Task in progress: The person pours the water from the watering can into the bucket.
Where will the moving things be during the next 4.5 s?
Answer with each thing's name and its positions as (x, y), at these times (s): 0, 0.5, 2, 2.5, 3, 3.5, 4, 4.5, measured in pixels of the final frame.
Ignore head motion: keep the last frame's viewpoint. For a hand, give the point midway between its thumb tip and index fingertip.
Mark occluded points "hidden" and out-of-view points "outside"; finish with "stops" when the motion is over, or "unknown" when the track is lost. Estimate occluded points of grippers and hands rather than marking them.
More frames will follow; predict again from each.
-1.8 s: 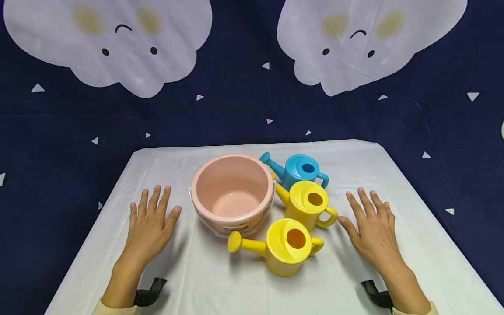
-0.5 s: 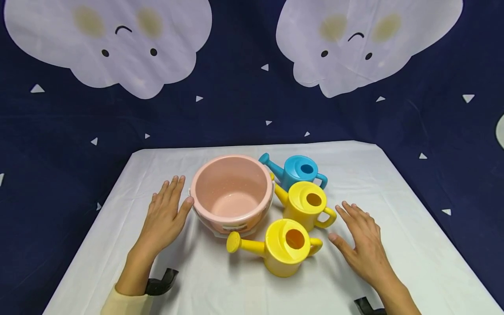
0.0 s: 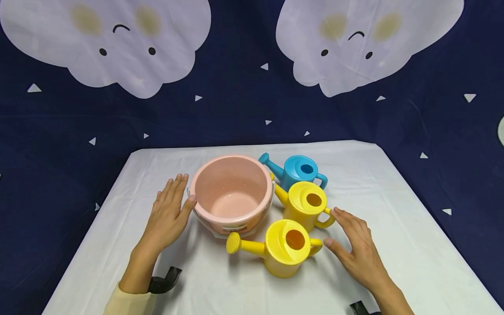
right hand: (329, 228) (326, 232) (311, 243) stops

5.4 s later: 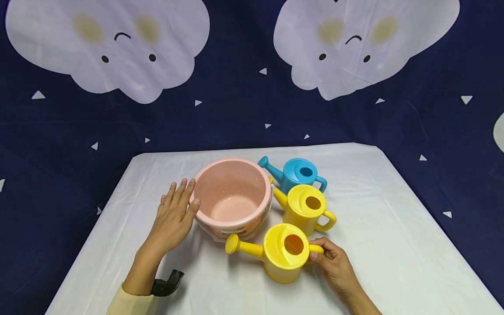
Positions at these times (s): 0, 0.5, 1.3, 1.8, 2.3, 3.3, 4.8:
yellow watering can: (284, 254) (287, 258) (294, 255) (299, 247) (301, 238) (307, 211) (299, 177)
right hand: (310, 250) (314, 252) (321, 246) (327, 239) (331, 230) (340, 202) (328, 164)

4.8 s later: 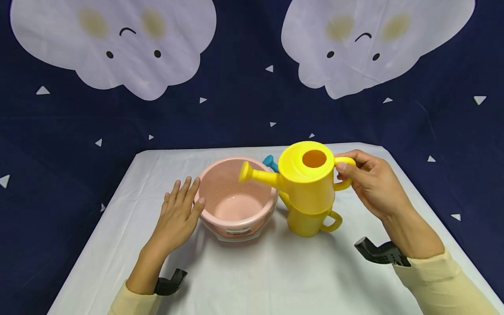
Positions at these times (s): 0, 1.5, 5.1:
yellow watering can: (307, 178) (303, 170) (300, 160)
right hand: (336, 165) (322, 154) (306, 139)

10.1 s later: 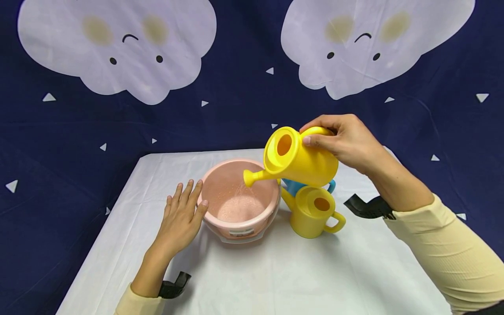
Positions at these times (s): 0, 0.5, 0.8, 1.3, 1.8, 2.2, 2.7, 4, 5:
right hand: (302, 136) (301, 137) (301, 136) (300, 135) (299, 135) (299, 135) (297, 135) (295, 138) (291, 137)

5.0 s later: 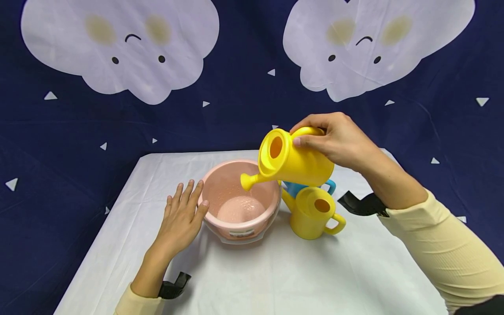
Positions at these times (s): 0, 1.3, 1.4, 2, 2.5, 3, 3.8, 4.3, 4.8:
yellow watering can: (295, 158) (294, 161) (294, 162) (292, 164) (291, 164) stops
right hand: (293, 138) (287, 142) (287, 143) (284, 145) (283, 146) (284, 147) (288, 143) (293, 144) (298, 146)

